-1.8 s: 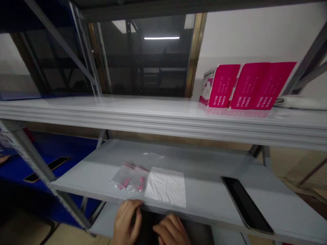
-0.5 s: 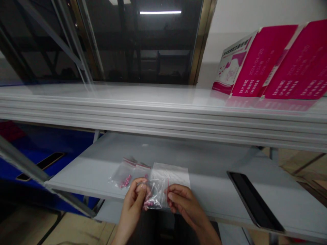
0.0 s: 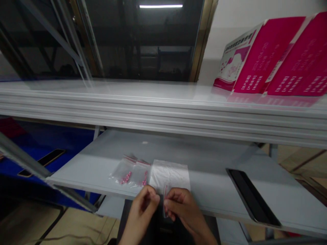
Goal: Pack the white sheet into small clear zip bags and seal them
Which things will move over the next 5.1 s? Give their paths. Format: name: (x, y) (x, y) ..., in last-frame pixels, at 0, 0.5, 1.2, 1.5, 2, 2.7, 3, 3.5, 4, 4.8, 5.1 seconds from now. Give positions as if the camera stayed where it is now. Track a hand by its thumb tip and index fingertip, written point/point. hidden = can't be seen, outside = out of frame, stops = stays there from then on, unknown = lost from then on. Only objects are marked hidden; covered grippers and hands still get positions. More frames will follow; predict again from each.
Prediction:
small clear zip bag: (160, 203) (167, 214) (167, 206) (170, 201) (170, 174) (170, 167) (170, 167) (173, 168) (174, 168) (168, 169) (170, 177)
left hand: (157, 193)/(153, 201) (166, 205)/(164, 223) (173, 214)/(169, 190) (174, 209)/(169, 191) (174, 178)/(173, 167) (174, 177)/(174, 167) (174, 177)/(174, 167) (178, 174)/(178, 167) (176, 175)/(178, 168) (172, 175)/(172, 164) (177, 183)/(173, 168)
right hand: (162, 202)/(166, 207) (167, 210)/(170, 217) (176, 205)/(179, 208) (179, 200)/(176, 197) (188, 167)/(185, 162) (182, 165)/(176, 162) (182, 165)/(176, 161) (181, 165)/(175, 162) (181, 165)/(174, 164) (187, 166)/(181, 162) (192, 165)/(189, 161)

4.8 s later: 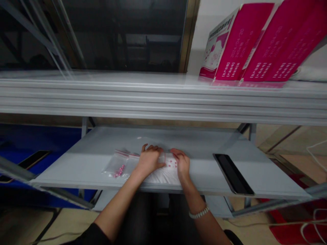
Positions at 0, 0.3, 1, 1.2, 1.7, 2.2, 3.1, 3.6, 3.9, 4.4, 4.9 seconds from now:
small clear zip bag: (160, 159) (162, 166) (164, 181) (164, 183) (163, 187) (160, 184) (161, 185) (165, 189) (167, 196) (178, 187) (193, 171)
left hand: (164, 164)/(164, 154) (168, 170)/(165, 157) (158, 176)/(156, 176) (157, 177)/(154, 185) (155, 181)/(155, 187) (154, 186)/(156, 183) (155, 185)/(154, 194) (159, 190)/(160, 189) (162, 197)/(163, 198) (167, 188)/(169, 187) (171, 195)/(175, 188)
right hand: (178, 154)/(172, 151) (182, 153)/(179, 150) (170, 178)/(174, 188) (170, 183)/(174, 193) (173, 185)/(171, 187) (169, 187)/(172, 198) (171, 189)/(172, 200) (170, 194)/(167, 184) (173, 197)/(170, 203) (190, 183)/(186, 190) (194, 160)/(188, 158)

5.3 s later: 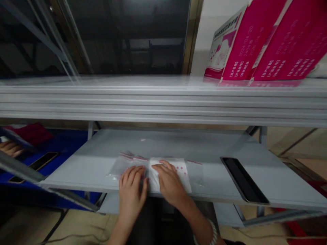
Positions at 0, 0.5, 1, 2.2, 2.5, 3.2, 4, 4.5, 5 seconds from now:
small clear zip bag: (139, 167) (138, 172) (166, 186) (173, 210) (177, 211) (173, 206) (169, 175) (170, 166) (171, 166)
left hand: (146, 180)/(148, 172) (139, 177)/(141, 174) (146, 193)/(157, 199) (169, 214)/(168, 228) (182, 233)/(170, 205) (179, 216)/(179, 201) (173, 179)/(173, 168) (171, 172)/(173, 161) (171, 171)/(173, 161)
right hand: (165, 175)/(153, 167) (161, 174)/(158, 172) (177, 191)/(177, 194) (181, 217)/(183, 227) (185, 218)/(186, 225) (174, 222)/(167, 214) (198, 167)/(189, 165) (185, 161)/(178, 159) (185, 161)/(178, 159)

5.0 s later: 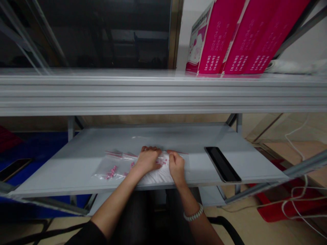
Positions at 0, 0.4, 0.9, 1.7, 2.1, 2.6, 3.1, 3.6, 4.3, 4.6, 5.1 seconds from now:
small clear zip bag: (159, 159) (161, 157) (163, 157) (162, 156) (162, 156) (158, 155) (156, 153) (156, 154) (149, 160) (155, 168) (161, 181)
left hand: (159, 164)/(161, 155) (159, 162)/(162, 156) (160, 160)/(162, 156) (160, 156)/(161, 154) (159, 156)/(161, 155) (156, 161)/(160, 151) (161, 161)/(164, 149) (162, 162)/(164, 152) (154, 163)/(153, 153) (160, 171)/(156, 156) (155, 181)/(155, 185)
right hand: (172, 153)/(166, 152) (169, 155)/(165, 152) (164, 156)/(163, 152) (167, 153)/(163, 154) (168, 155)/(163, 154) (169, 154)/(166, 153) (159, 154)/(157, 154) (157, 155)/(156, 156) (165, 155)/(162, 156) (162, 167)/(162, 165) (166, 180)/(170, 188)

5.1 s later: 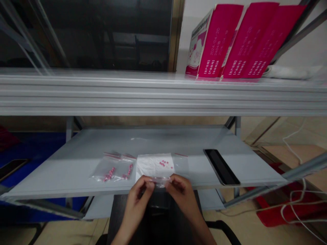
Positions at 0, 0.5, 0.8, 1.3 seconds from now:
small clear zip bag: (160, 184) (163, 207) (166, 216) (162, 214)
left hand: (154, 183)/(154, 188) (153, 194)/(153, 206) (155, 209)/(160, 216) (157, 218)/(162, 221)
right hand: (165, 183)/(169, 191) (170, 194)/(173, 203) (175, 208)/(174, 204) (168, 208)/(165, 218)

